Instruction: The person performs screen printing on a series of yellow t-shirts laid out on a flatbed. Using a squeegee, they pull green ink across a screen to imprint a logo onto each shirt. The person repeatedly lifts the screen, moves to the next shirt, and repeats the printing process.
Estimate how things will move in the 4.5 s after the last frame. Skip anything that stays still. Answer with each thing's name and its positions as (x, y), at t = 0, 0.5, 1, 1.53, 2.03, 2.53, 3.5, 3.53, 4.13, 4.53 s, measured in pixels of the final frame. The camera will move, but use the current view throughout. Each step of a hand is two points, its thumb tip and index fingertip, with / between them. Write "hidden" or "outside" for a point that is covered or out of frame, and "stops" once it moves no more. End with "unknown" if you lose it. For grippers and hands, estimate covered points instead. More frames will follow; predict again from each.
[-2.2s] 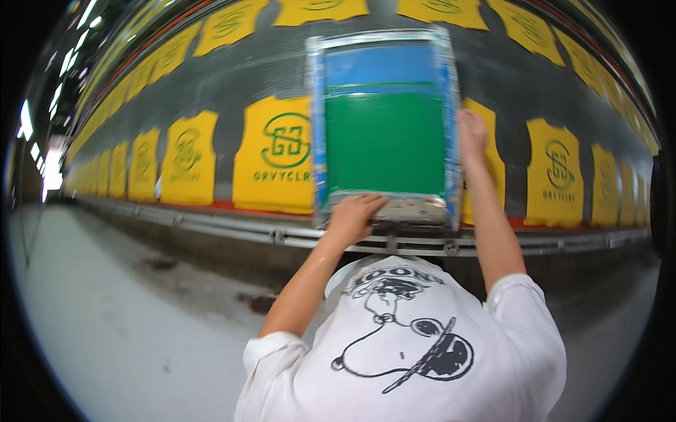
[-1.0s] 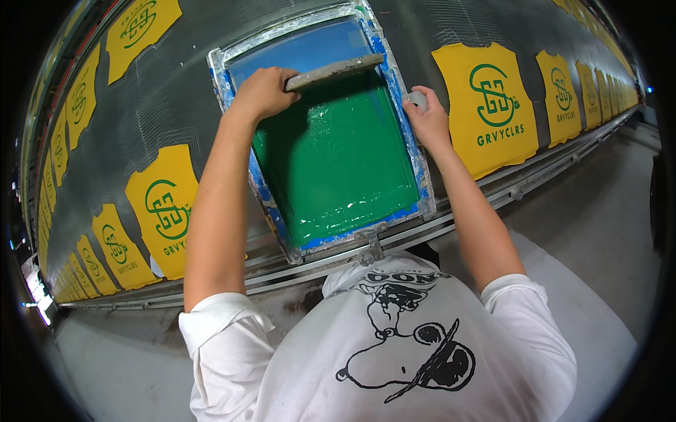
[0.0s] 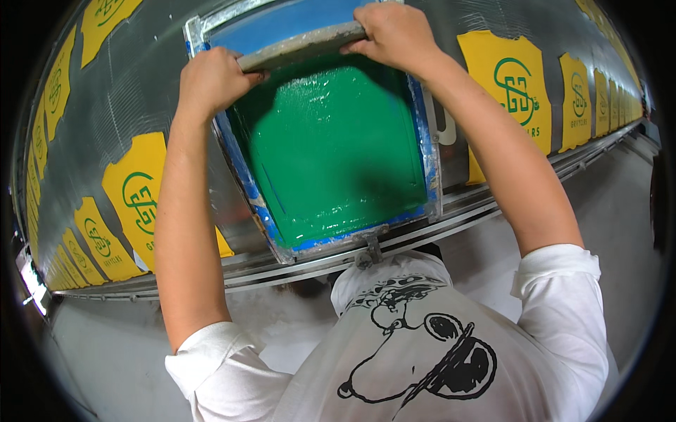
screen printing frame with blue mesh and green ink: (321, 121) (321, 121) (321, 121) (315, 93) (321, 99) (310, 97) (155, 170) (153, 170) (154, 179) (149, 179)
ink-stained squeegee: (301, 46) (321, 120) (348, 214) (363, 214) (330, 82) (344, 177) (200, 259) (196, 259) (192, 259) (190, 272)
left hand: (261, 73)/(238, 68) (289, 144)/(261, 136) (309, 231)/(300, 214) (337, 231)/(349, 207) (292, 106)/(311, 80) (321, 200)/(335, 171) (182, 282)/(184, 259) (181, 283)/(182, 261) (181, 274)/(182, 253) (181, 291)/(183, 266)
right hand: (350, 46)/(369, 29) (373, 111)/(386, 98) (389, 213)/(400, 203) (413, 62)/(421, 50) (429, 78)/(433, 64) (425, 69)/(429, 56) (193, 154)/(203, 136) (190, 158)/(199, 138) (181, 191)/(191, 151) (433, 72)/(437, 74)

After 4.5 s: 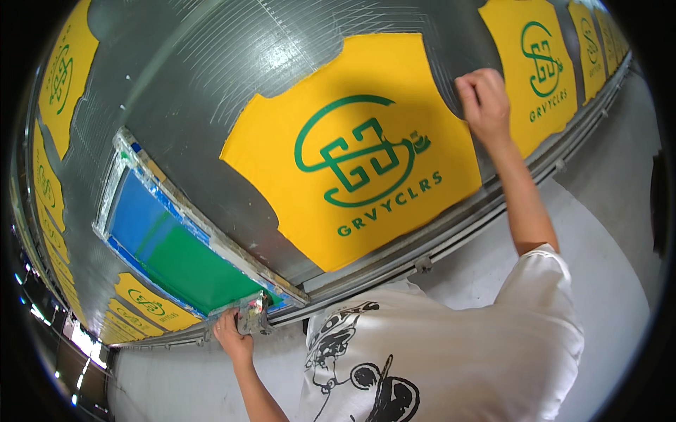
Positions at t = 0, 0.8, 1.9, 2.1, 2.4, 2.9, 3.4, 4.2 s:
ink-stained squeegee: (245, 314) (238, 327) (236, 329) (235, 326) (234, 318) (236, 307) (239, 300) (247, 288)
left hand: (241, 333)/(236, 311) (240, 333)/(237, 316) (236, 333)/(234, 318) (235, 331)/(233, 317) (233, 331)/(230, 313) (230, 323)/(223, 304) (237, 318)/(227, 302) (230, 312)/(223, 298)
right hand: (458, 82)/(462, 84) (475, 67)/(475, 77) (476, 68)/(469, 78) (478, 67)/(469, 78) (472, 68)/(468, 77) (455, 62)/(452, 68) (468, 53)/(453, 64) (215, 217)/(224, 196)

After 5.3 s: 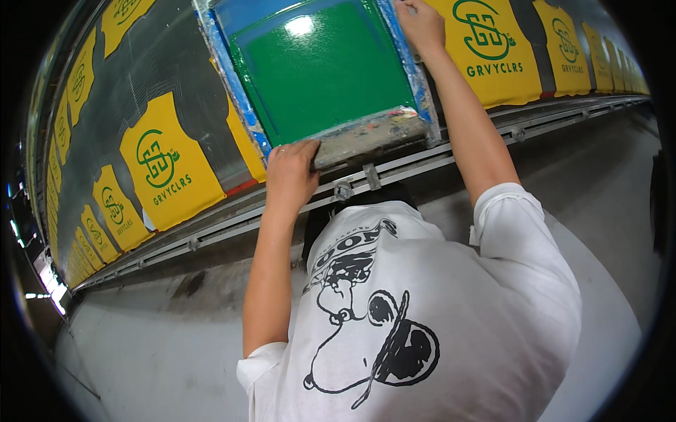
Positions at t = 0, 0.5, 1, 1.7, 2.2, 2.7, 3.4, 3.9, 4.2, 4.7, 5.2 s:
screen printing frame with blue mesh and green ink: (317, 65) (304, 71) (303, 80) (301, 74) (301, 74) (301, 74) (305, 69) (300, 64) (300, 65) (297, 60) (230, 99)
ink-stained squeegee: (357, 142) (334, 148) (295, 38) (288, 16) (294, 38) (326, 124) (342, 142) (311, 73) (293, 19) (341, 145) (261, 173)
left hand: (313, 172)/(316, 143) (295, 174)/(292, 145) (262, 63)/(256, 56) (261, 39)/(243, 37) (269, 59)/(250, 58) (296, 144)/(286, 139) (319, 167)/(322, 142) (278, 96)/(288, 76) (261, 43)/(271, 25) (323, 167)/(329, 137) (246, 194)/(250, 168)
right hand: (403, 5)/(405, 7) (370, 22)/(375, 18) (377, 27)/(387, 24) (325, 15)/outside (333, 36)/(345, 20) (367, 119)/(373, 107) (376, 28)/(388, 22) (382, 27)/(388, 23) (386, 30)/(393, 23) (385, 17)/(392, 14) (292, 37)/(307, 25)

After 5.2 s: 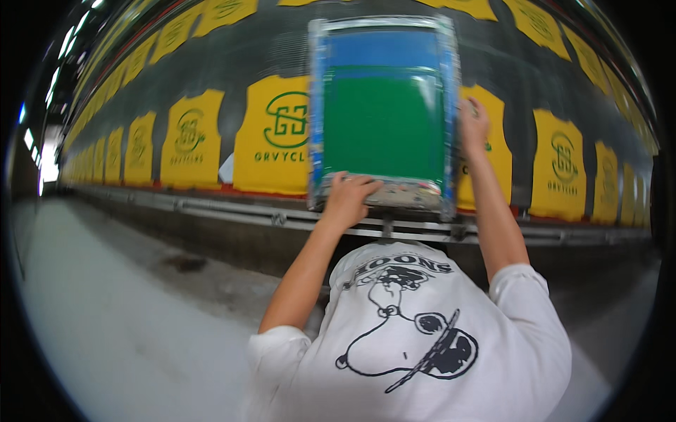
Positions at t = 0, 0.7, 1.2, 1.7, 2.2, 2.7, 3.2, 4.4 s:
screen printing frame with blue mesh and green ink: (383, 118) (318, 120) (296, 134) stops
ink-stained squeegee: (386, 193) (313, 195) (298, 208) (284, 207) (278, 208) (291, 207) (297, 187) (309, 93)
left hand: (359, 205)/(378, 184) (297, 205)/(301, 187) (283, 211)/(295, 197) (283, 211)/(289, 200) (276, 215)/(286, 200) (278, 215)/(291, 198) (272, 194)/(266, 184) (293, 107)/(279, 96)
right hand: (459, 102)/(466, 99) (356, 122)/(371, 110) (473, 117)/(475, 116) (531, 108)/(529, 119) (531, 108)/(528, 118) (540, 110)/(530, 118) (366, 166)/(380, 150) (333, 101)/(346, 88)

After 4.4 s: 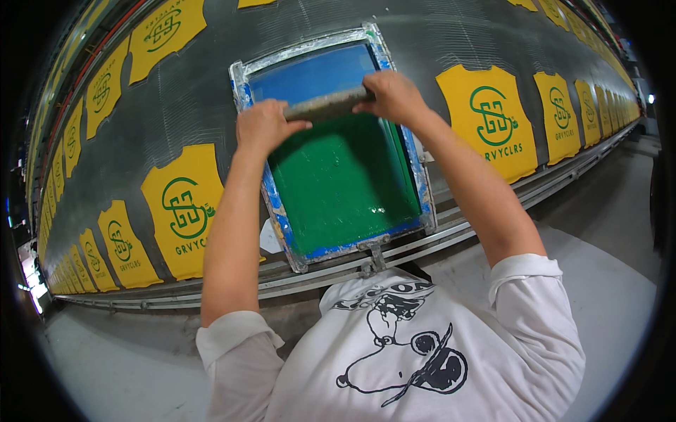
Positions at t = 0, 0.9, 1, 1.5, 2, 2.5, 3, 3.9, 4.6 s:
ink-stained squeegee: (325, 104) (322, 119) (327, 135) (350, 223) (351, 228) (362, 255) (325, 106) (335, 162) (354, 218)
left hand: (310, 127)/(282, 116) (305, 136)/(276, 128) (310, 150)/(280, 145) (327, 235)/(311, 232) (315, 248)/(322, 227) (325, 277)/(335, 254) (296, 127)/(281, 121) (309, 178)/(294, 171) (335, 230)/(330, 219)
right hand: (359, 109)/(372, 91) (355, 120)/(368, 106) (357, 134)/(371, 121) (384, 218)/(391, 210) (391, 219)/(389, 215) (403, 251)/(397, 244) (363, 106)/(371, 93) (370, 155)/(379, 147) (380, 218)/(385, 208)

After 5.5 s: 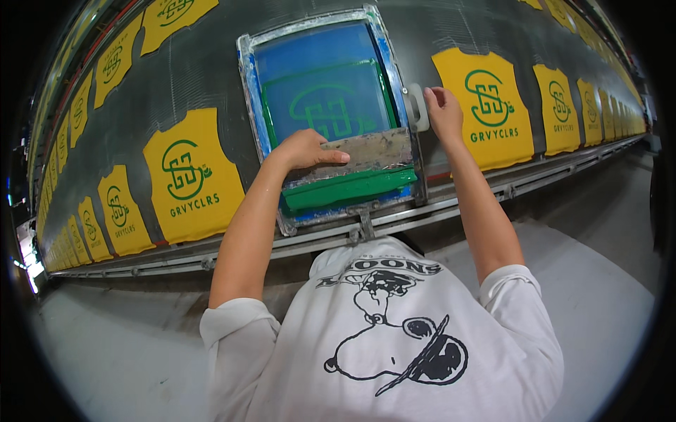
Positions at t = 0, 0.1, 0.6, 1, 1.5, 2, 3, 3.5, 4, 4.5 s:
screen printing frame with blue mesh and green ink: (332, 118) (329, 117) (330, 115) (334, 111) (277, 131) (211, 148) (219, 149) (216, 139) stops
ink-stained squeegee: (354, 154) (346, 132) (329, 65) (350, 157) (308, 209) (225, 222) (229, 216) (219, 232) (207, 246) (205, 250)
left hand: (346, 163)/(323, 155) (337, 144)/(316, 126) (308, 80)/(305, 70) (330, 176)/(328, 158) (292, 226)/(294, 205) (201, 241)/(204, 224) (209, 229)/(212, 213) (197, 243)/(206, 222) (202, 250)/(202, 234) (195, 257)/(201, 238)
right hand: (415, 96)/(422, 94) (419, 88)/(425, 87) (411, 88)/(415, 83) (409, 79)/(416, 72) (374, 77)/(376, 71) (262, 122)/(267, 117) (261, 145)/(280, 127) (444, 198)/(446, 204) (441, 206)/(445, 210) (439, 209)/(443, 210)

